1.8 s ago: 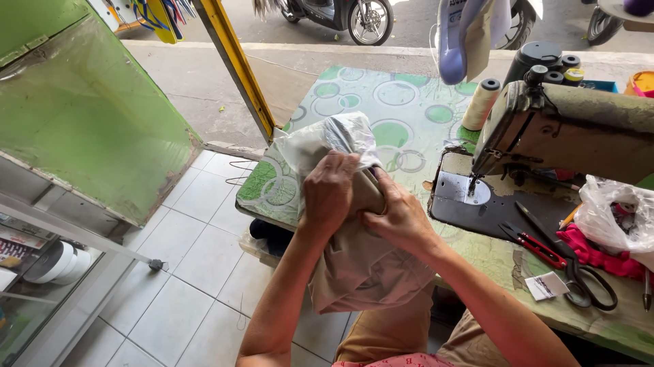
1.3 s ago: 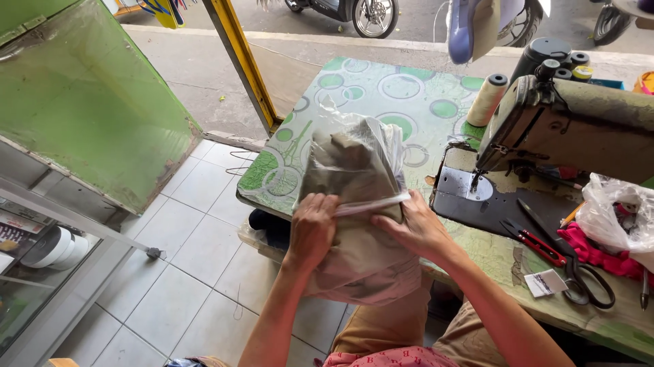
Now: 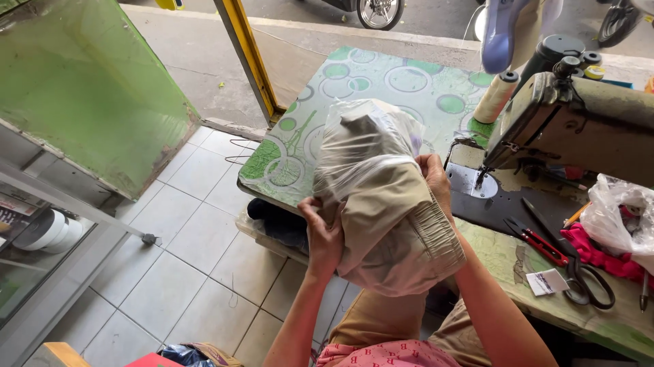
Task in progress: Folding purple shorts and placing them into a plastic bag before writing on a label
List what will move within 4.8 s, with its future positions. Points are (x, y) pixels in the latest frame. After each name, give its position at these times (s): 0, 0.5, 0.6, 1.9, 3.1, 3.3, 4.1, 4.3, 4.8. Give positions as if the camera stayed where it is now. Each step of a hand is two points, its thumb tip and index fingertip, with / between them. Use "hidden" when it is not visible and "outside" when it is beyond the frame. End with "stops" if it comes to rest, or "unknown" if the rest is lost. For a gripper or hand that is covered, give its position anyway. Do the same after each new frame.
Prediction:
clear plastic bag with purple shorts: (368, 151) (374, 162) (371, 161) (387, 174) (376, 171) (378, 168) (358, 140) (359, 133) (327, 136)
folded khaki shorts: (386, 209) (386, 224) (396, 218) (355, 196) (378, 186) (377, 183) (352, 140) (358, 123) (373, 75)
left hand: (337, 206)/(320, 207) (329, 219)/(321, 223) (331, 218)/(324, 223) (400, 243)/(392, 234) (407, 227)/(410, 234) (386, 231)/(386, 234) (393, 142)/(389, 156) (370, 33)/(368, 48) (317, 26)/(309, 42)
right hand: (407, 180)/(416, 169) (433, 217)/(430, 201) (433, 204)/(432, 195) (407, 242)/(407, 234) (394, 238)/(394, 211) (391, 233)/(392, 192) (395, 166)/(404, 169) (381, 90)/(387, 80) (368, 126)/(378, 116)

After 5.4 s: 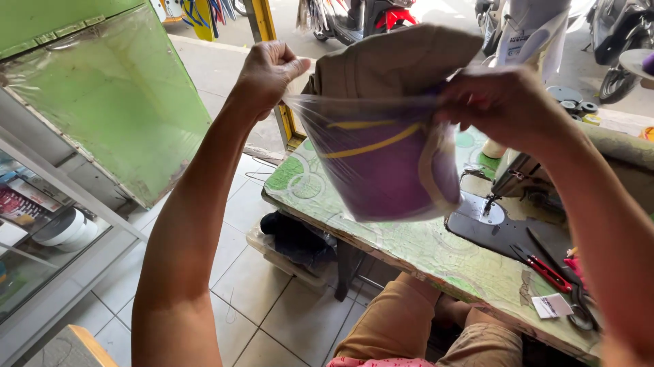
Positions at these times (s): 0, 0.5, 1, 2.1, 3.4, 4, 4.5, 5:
clear plastic bag with purple shorts: (380, 155) (392, 188) (392, 192) (403, 190) (383, 185) (384, 178) stops
folded khaki shorts: (393, 66) (413, 118) (437, 153) (433, 144) hidden hidden hidden hidden
left hand: (314, 60)/(298, 70) (368, 103)/(361, 81) (444, 194)/(411, 186) (417, 142)/(402, 148) (377, 130)/(362, 137) (425, 117)/(410, 126) outside outside
right hand: (440, 118)/(435, 111) (473, 152)/(474, 151) (477, 161)/(482, 165) (477, 132)/(482, 137) (420, 226)/(422, 202) unknown

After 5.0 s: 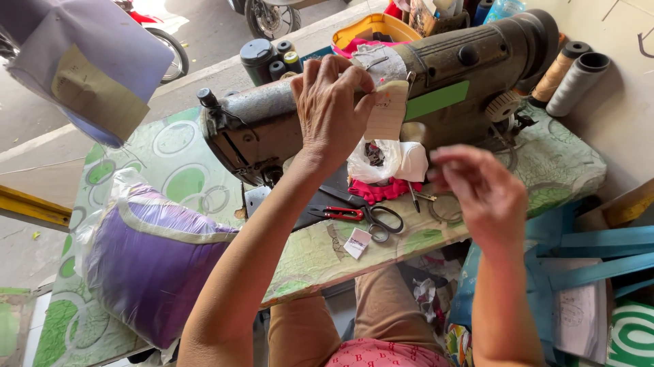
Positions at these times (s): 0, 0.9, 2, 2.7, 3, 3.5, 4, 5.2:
cream paper label: (387, 112) (385, 110) (306, 256) (304, 259) (304, 259) (299, 259) (297, 254) (283, 258)
ballpoint pen with black cap: (414, 196) (414, 196) (414, 196) (460, 211) (482, 235) (334, 221) (322, 213) (317, 234)
left hand: (385, 97)/(368, 91) (378, 93)/(365, 91) (284, 252)/(281, 254) (285, 256)/(281, 255) (296, 263)/(286, 263) (307, 286)/(283, 262) (304, 291)/(289, 263) (274, 278)/(277, 271)
right hand: (449, 171)/(441, 160) (427, 63)/(431, 72) (416, 182)/(426, 180) (489, 235)/(483, 220) (468, 244)/(466, 235) (312, 244)/(314, 241) (301, 239)/(299, 233) (294, 257)/(292, 258)

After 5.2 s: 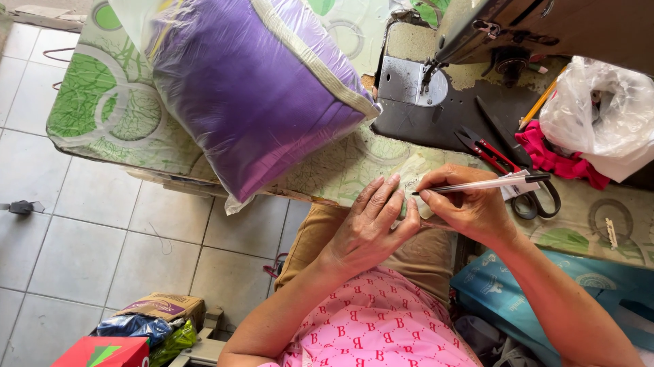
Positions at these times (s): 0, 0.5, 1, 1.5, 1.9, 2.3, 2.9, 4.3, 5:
cream paper label: (415, 186) (414, 186) (414, 186) (415, 185) (417, 185) (417, 186) (419, 194) (416, 200) (422, 193)
ballpoint pen with black cap: (481, 185) (480, 186) (479, 187) (482, 186) (482, 185) (486, 184) (484, 184) (456, 172) (487, 188)
left hand: (412, 212)/(415, 203) (411, 212)/(414, 204) (412, 212)/(415, 205) (411, 213)/(415, 204) (412, 211)/(415, 204) (415, 215)/(417, 205) (415, 219)/(418, 213) (414, 227)/(412, 217) (422, 224)/(424, 211)
right hand: (422, 190)/(419, 189) (419, 191)/(416, 189) (420, 190)/(416, 188) (424, 189)/(421, 190) (425, 187)/(421, 186) (427, 187)/(424, 183) (432, 186)/(428, 187) (434, 167)/(424, 161) (427, 191)/(422, 189)

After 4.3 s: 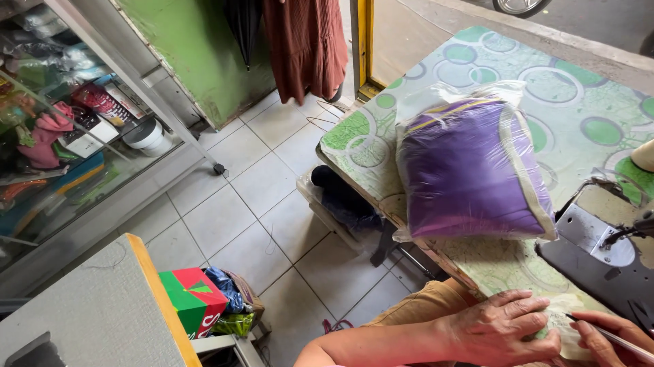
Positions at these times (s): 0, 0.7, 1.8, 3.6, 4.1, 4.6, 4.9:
cream paper label: (565, 324) (573, 324) (584, 326) (551, 308) (552, 308) (559, 319) (569, 327)
ballpoint pen with black cap: (613, 338) outside outside hidden hidden (595, 317) outside
left hand: (552, 346)/(552, 338) (561, 350)/(568, 341) (567, 350)/(571, 337) (520, 340)/(543, 321) (521, 342)/(543, 320) (539, 339)/(556, 333) (552, 350)/(571, 340)
right hand: (584, 322)/(574, 311) (572, 333)/(568, 328) (594, 327)/(587, 321) unknown

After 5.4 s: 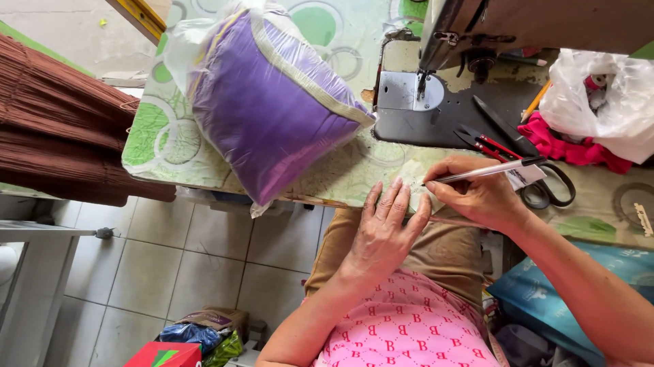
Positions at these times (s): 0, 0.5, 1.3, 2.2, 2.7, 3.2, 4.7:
cream paper label: (415, 186) (416, 184) (420, 186) (418, 183) (417, 184) (416, 184) (417, 212)
ballpoint pen with black cap: (484, 171) (486, 172) (490, 169) (488, 171) (487, 172) (486, 173) (478, 141)
left hand: (417, 217)/(430, 198) (421, 216)/(429, 198) (424, 217)/(430, 199) (419, 216)/(429, 198) (419, 215)/(429, 198) (417, 215)/(428, 198) (411, 218)/(411, 222)
right hand: (429, 184)/(424, 181) (427, 185)/(423, 182) (434, 180)/(429, 178) (430, 181)/(426, 180) (429, 183)/(426, 181) (429, 184)/(426, 182) (494, 185)/(500, 169)

